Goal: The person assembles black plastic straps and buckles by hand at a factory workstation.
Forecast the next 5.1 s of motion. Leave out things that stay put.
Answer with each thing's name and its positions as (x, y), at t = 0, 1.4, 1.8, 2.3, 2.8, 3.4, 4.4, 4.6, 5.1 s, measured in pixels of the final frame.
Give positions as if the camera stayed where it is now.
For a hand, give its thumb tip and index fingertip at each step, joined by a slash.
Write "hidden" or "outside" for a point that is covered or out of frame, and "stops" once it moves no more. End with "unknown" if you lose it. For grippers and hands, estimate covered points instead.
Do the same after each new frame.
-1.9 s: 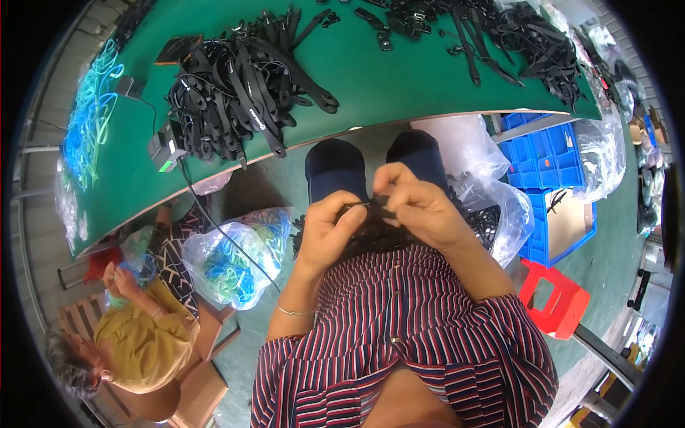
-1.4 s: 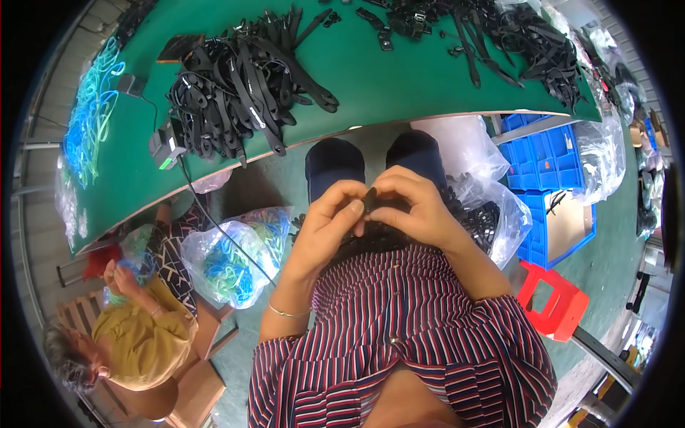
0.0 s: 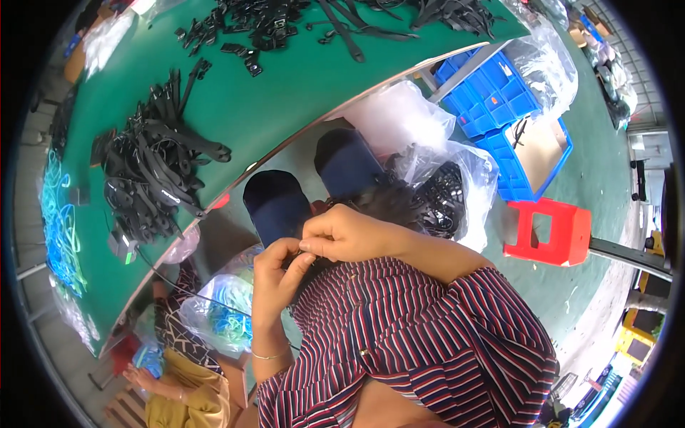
black strap with buckle: (301, 249) (333, 240) (323, 245) (326, 244) hidden hidden hidden hidden hidden
thin black plastic strap: (345, 35) (345, 35) (345, 35) (345, 35) (357, 33) (363, 26) (217, 121) (227, 112) (293, 15)
wide black plastic strap: hidden hidden hidden hidden hidden hidden (187, 125) (190, 120) (276, 63)
left hand: (312, 257)/(303, 250) (317, 251)/(330, 253) (305, 260)/(319, 255) (290, 284)/(285, 268) (260, 258)/(249, 247) (151, 126)/(155, 121) (157, 115)/(155, 96) (157, 114)/(161, 103) (219, 75)/(216, 56)
right hand: (306, 249)/(320, 251) (341, 249)/(332, 230) (336, 252)/(327, 232) (370, 209)/(364, 194) (333, 6)/(340, 2) outside (187, 112)/(186, 116) (198, 93)/(194, 100) outside/(283, 3)

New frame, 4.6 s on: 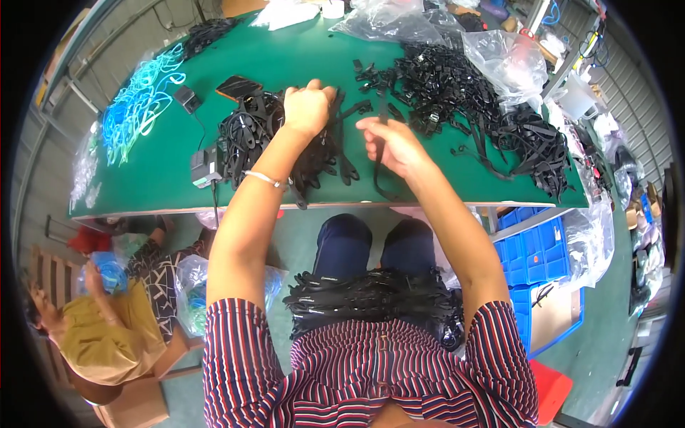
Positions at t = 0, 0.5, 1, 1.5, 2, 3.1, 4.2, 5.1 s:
black plastic buckle: (405, 133) (405, 133) (406, 164) (404, 239) (382, 260) (390, 272) (384, 278) (382, 300)
thin black plastic strap: (380, 152) (470, 128) (482, 190) (447, 237) (422, 258) (430, 261) (405, 289) (427, 285)
wide black plastic strap: (336, 134) (441, 148) (464, 204) (417, 242) (399, 269) (399, 277) hidden hidden
left hand: (318, 108)/(325, 103) (383, 122)/(391, 108) (399, 168)/(403, 158) (394, 231)/(406, 241) (366, 249)/(382, 262) (380, 273)/(382, 268) (382, 278)/(382, 265) (388, 303)/(386, 308)
right hand: (368, 123)/(361, 125) (478, 116)/(467, 115) (475, 186)/(457, 181) (422, 251)/(421, 234) (392, 276)/(394, 258) (410, 273)/(405, 281) (389, 280)/(389, 268) (402, 299)/(408, 310)

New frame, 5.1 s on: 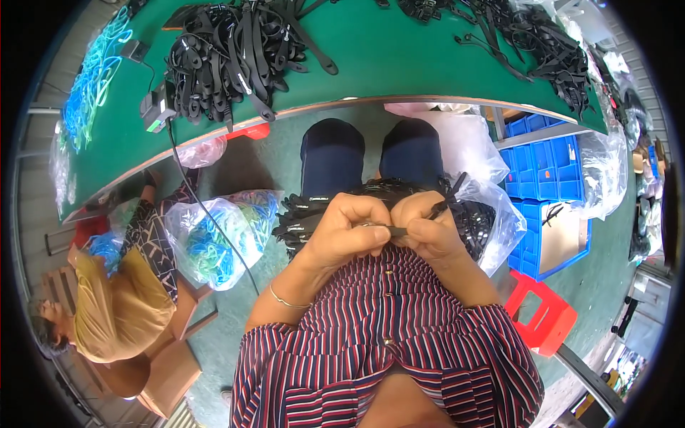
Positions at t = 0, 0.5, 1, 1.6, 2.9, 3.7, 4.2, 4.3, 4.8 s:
black plastic buckle: (381, 229) (391, 211) (389, 213) (336, 161) (383, 195) (385, 195) (378, 196) (377, 202) (381, 210)
thin black plastic strap: (439, 209) (429, 228) (439, 199) (406, 218) hidden hidden hidden hidden hidden
left hand: (389, 233)/(386, 238) (390, 210)/(393, 214) (377, 209)/(389, 222) (331, 165)/(350, 166) (364, 183)/(376, 207) (374, 196)/(377, 196) (369, 194)/(369, 199) (365, 194)/(364, 202) (377, 207)/(390, 209)
right hand: (407, 227)/(416, 240) (387, 228)/(391, 198) (396, 223)/(399, 198) (391, 196)/(392, 176) (395, 197)/(388, 200) (411, 201)/(408, 208) (383, 210)/(383, 187) (383, 212)/(384, 191) (385, 218)/(384, 194)

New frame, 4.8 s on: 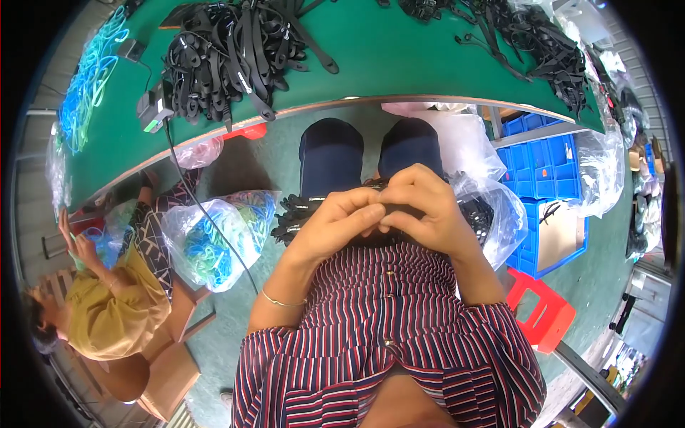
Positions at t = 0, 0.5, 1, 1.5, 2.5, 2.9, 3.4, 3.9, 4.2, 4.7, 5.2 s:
black plastic buckle: (383, 210) (390, 216) (398, 224) (386, 211) hidden hidden hidden hidden hidden hidden hidden
black plastic buckle: outside outside outside outside outside outside outside outside outside (380, 9) (416, 123)
thin black plastic strap: hidden hidden hidden hidden (496, 41) (512, 39) (518, 8) outside outside (534, 75) (491, 129)
wide black plastic strap: hidden hidden hidden hidden hidden hidden (304, 40) (306, 24) (410, 19) (502, 78) (443, 113)
left hand: (380, 207)/(392, 208) (394, 234)/(390, 231) (389, 217)/(390, 231) (383, 206)/(387, 226) (309, 237)/(306, 218) (311, 134)/(309, 116) (295, 13)/(285, 8) outside (362, 3)/outside (379, 14)/(380, 5) (397, 105)/(415, 123)
right hand: (388, 217)/(387, 194) (395, 220)/(404, 226) (410, 223)/(413, 222) (394, 226)/(395, 198) (500, 44)/(501, 45) (507, 17)/(507, 18) outside outside outside (517, 59)/(489, 48) (457, 123)/(436, 107)

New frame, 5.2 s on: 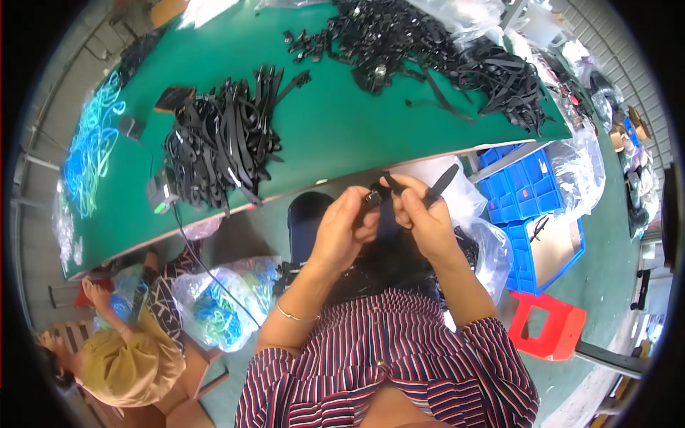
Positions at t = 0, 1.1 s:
black plastic buckle: (371, 199) (354, 246)
thin black plastic strap: (437, 188) (395, 246)
wide black plastic strap: (394, 185) (369, 246)
left hand: (354, 187)/(372, 198) (342, 243)/(352, 244)
right hand: (405, 192)/(388, 180) (360, 247)/(364, 238)

